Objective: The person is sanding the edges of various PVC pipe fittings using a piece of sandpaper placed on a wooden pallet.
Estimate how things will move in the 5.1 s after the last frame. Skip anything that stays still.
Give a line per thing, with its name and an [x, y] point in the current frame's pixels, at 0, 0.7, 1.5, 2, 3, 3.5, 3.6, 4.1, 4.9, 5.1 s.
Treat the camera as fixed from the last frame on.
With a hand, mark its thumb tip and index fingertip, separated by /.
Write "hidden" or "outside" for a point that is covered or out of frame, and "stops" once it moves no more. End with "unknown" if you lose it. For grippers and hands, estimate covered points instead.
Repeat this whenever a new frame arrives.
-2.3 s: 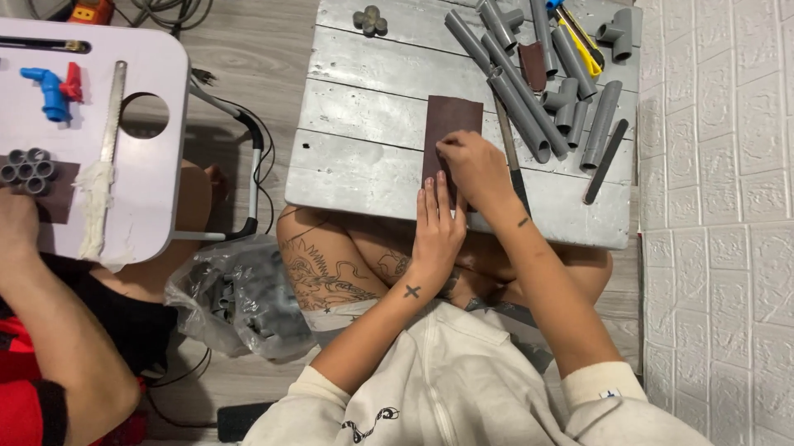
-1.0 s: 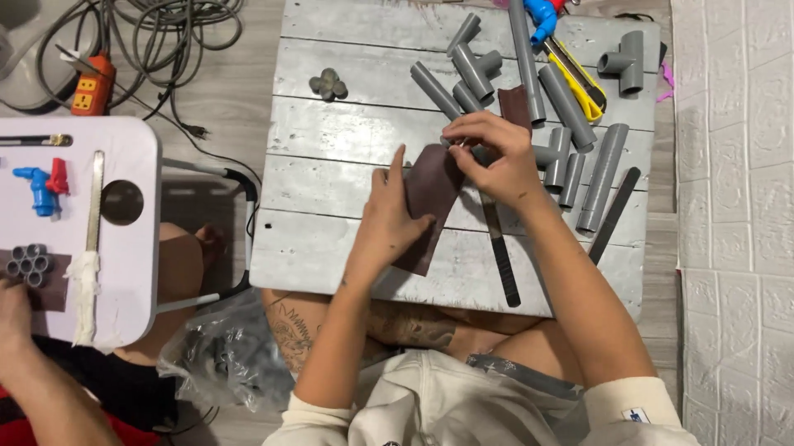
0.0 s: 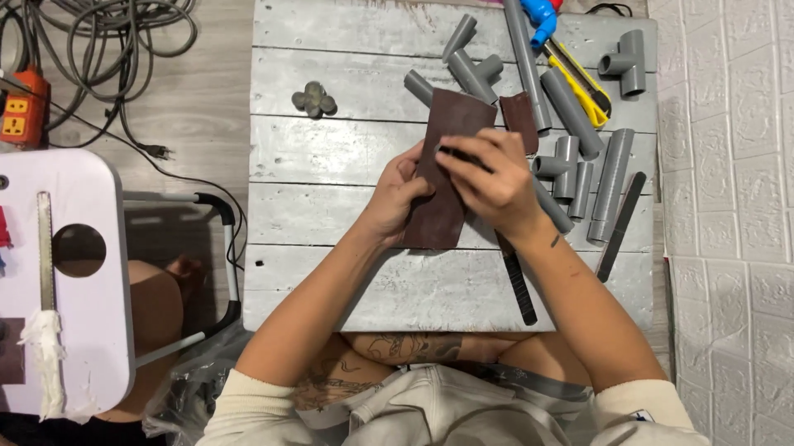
large brown sandpaper sheet: [447, 168] [456, 170] [452, 167] [448, 162] [461, 177] [423, 189] [423, 220] [423, 234] stops
small gray PVC ring: [444, 151] [447, 159] [451, 146] [458, 147] [450, 160] [513, 134] [521, 151] [446, 250] [437, 257] [437, 257]
left hand: [437, 188]/[453, 143] [446, 196]/[463, 148] [438, 197]/[455, 148] [432, 192]/[453, 146] [445, 203]/[466, 157] [400, 205]/[387, 132] [406, 241]/[381, 155] [430, 282]/[409, 243] [307, 313]/[370, 245] [321, 309]/[382, 249]
right hand: [448, 158]/[438, 156] [452, 162]/[435, 167] [457, 147]/[443, 155] [464, 152]/[449, 157] [458, 162]/[443, 169] [517, 141]/[506, 143] [526, 155]/[515, 159] [447, 256]/[440, 250] [385, 379]/[365, 328] [342, 418]/[318, 351]

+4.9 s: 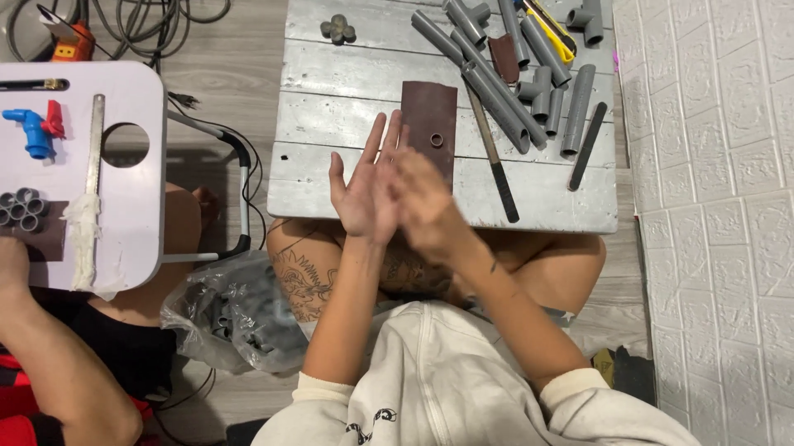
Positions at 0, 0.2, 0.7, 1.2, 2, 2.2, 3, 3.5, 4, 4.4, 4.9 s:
small gray PVC ring: [437, 140] [437, 140] [437, 140] [437, 140] [436, 136] [436, 132] [428, 107] [420, 128] [412, 149] [415, 99] [412, 130]
left hand: [333, 153]/[384, 114] [344, 151]/[394, 116] [555, 222]/[569, 147] [541, 202]/[558, 155] [461, 224]/[428, 167] [442, 231]/[428, 166] [415, 199]/[433, 163] stops
right hand: [395, 207]/[380, 168] [357, 246]/[339, 188] [633, 160]/[566, 94] [712, 168]/[664, 99] [435, 144]/[432, 133] [434, 138]/[436, 123] [429, 116]/[423, 102] [407, 121]/[405, 121] [414, 149]/[409, 145] [421, 102]/[412, 95] [418, 136]/[416, 119]

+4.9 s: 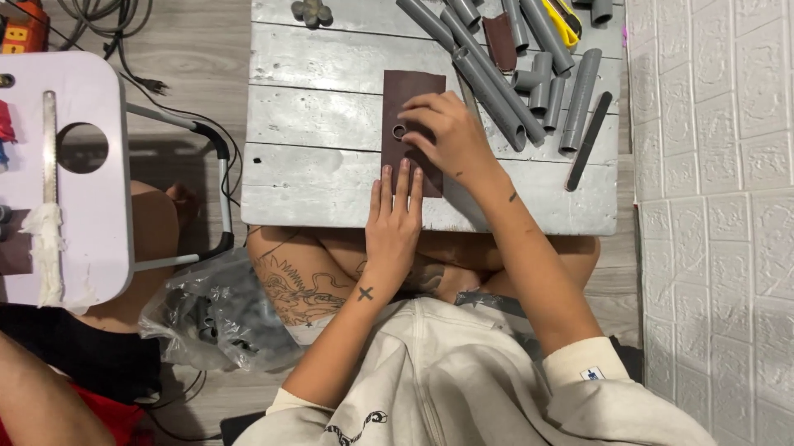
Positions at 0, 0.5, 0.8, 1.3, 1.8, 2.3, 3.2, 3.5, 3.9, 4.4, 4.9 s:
small gray PVC ring: [398, 130] [428, 138] [400, 117] [405, 108] [403, 119] [417, 131] [424, 126] hidden hidden hidden hidden
right hand: [404, 136]/[401, 117] [427, 140]/[423, 132] [396, 120]/[395, 110] [408, 117]/[399, 95] [413, 132]/[415, 99] [415, 134]/[413, 122] [423, 122]/[418, 118] [438, 122]/[433, 115] [439, 77]/[433, 71] [451, 147]/[446, 143] [436, 158]/[435, 149]

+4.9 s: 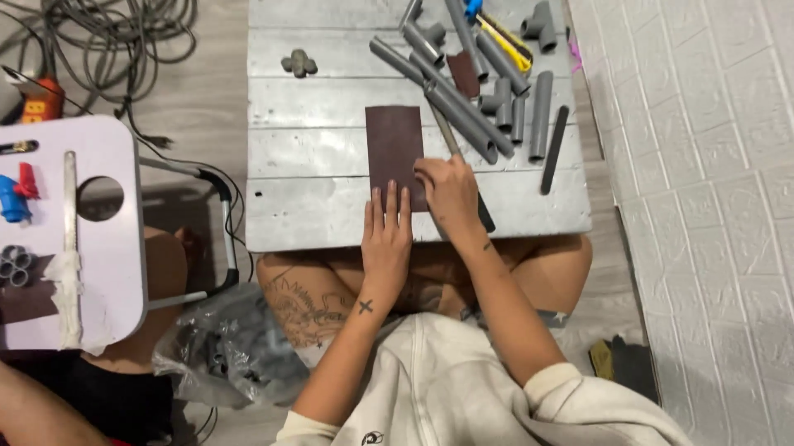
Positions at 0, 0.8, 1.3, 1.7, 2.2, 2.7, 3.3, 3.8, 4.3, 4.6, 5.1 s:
large brown sandpaper sheet: [397, 159] [397, 159] [397, 159] [397, 159] [397, 159] [382, 178] stops
small gray PVC ring: hidden hidden hidden hidden hidden [433, 170] [439, 203] [448, 208] [420, 172] [399, 160] [415, 165]
left hand: [396, 218]/[406, 189] [392, 210]/[402, 186] [391, 212]/[404, 185] [395, 209]/[404, 188] [410, 252]/[406, 191] [369, 199]/[365, 173] [373, 189]/[372, 167] [372, 187]/[373, 165] [372, 189]/[371, 168] [372, 188]/[369, 163] [378, 196]/[368, 159]
right hand: [418, 174]/[416, 166] [412, 135]/[408, 129] [420, 161]/[408, 159] [393, 168]/[386, 167] [399, 127]/[392, 120] [438, 178]/[442, 159] [435, 207]/[450, 207] [448, 218]/[459, 204] [417, 182]/[420, 162] [402, 170]/[400, 153] [413, 166]/[410, 162]

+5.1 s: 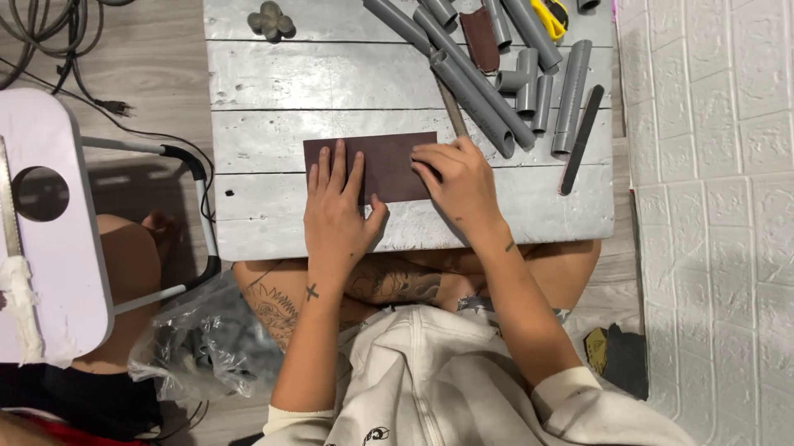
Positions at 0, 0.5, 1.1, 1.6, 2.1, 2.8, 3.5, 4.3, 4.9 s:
large brown sandpaper sheet: [371, 170] [371, 170] [371, 170] [371, 170] [371, 170] [371, 170] [358, 136] [357, 129] [370, 126]
small gray PVC ring: [417, 162] [412, 173] [399, 172] [396, 167] [383, 160] [399, 153] [414, 130] [449, 78] [396, 101]
left hand: [373, 199]/[361, 154] [372, 199]/[362, 157] [373, 201]/[362, 159] [373, 201]/[362, 159] [372, 201]/[360, 159] [373, 199]/[361, 158] [357, 166]/[345, 126] [399, 106]/[387, 75] [373, 130]/[380, 77]
right hand: [414, 163]/[411, 159] [411, 176]/[407, 165] [399, 180]/[391, 165] [396, 174]/[387, 160] [382, 167]/[373, 148] [398, 157]/[389, 141] [424, 87]/[405, 86] [453, 96]/[461, 58] [411, 103]/[409, 91]

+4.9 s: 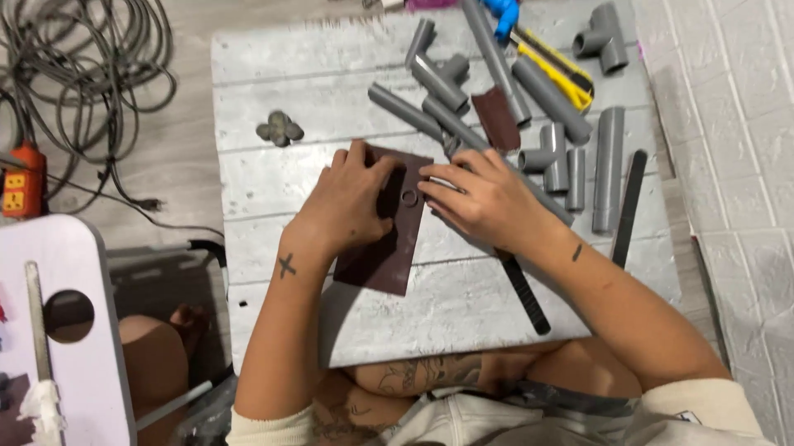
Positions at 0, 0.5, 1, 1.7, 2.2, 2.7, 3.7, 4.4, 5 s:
large brown sandpaper sheet: [385, 221] [407, 238] stops
small gray PVC ring: [409, 197] [410, 218] [415, 216] [414, 228] [412, 237] [407, 252] [455, 170] [442, 151] [439, 148]
small curled sandpaper piece: [496, 119] [496, 119] [496, 119] [496, 119] [496, 119] [496, 119] [496, 119] [498, 97] [454, 164]
left hand: [387, 226]/[391, 169] [402, 240]/[393, 179] [398, 243]/[392, 180] [396, 243]/[392, 178] [392, 207]/[392, 174] [393, 207]/[392, 175] [449, 173]/[465, 141] [444, 168]/[444, 135] [441, 159]/[434, 135]
right hand: [425, 197]/[423, 185] [412, 216]/[412, 217] [417, 223]/[412, 226] [423, 241]/[407, 231] [416, 242]/[414, 229] [413, 256]/[404, 250] [451, 177]/[450, 166] [483, 145]/[488, 118] [439, 194]/[450, 145]

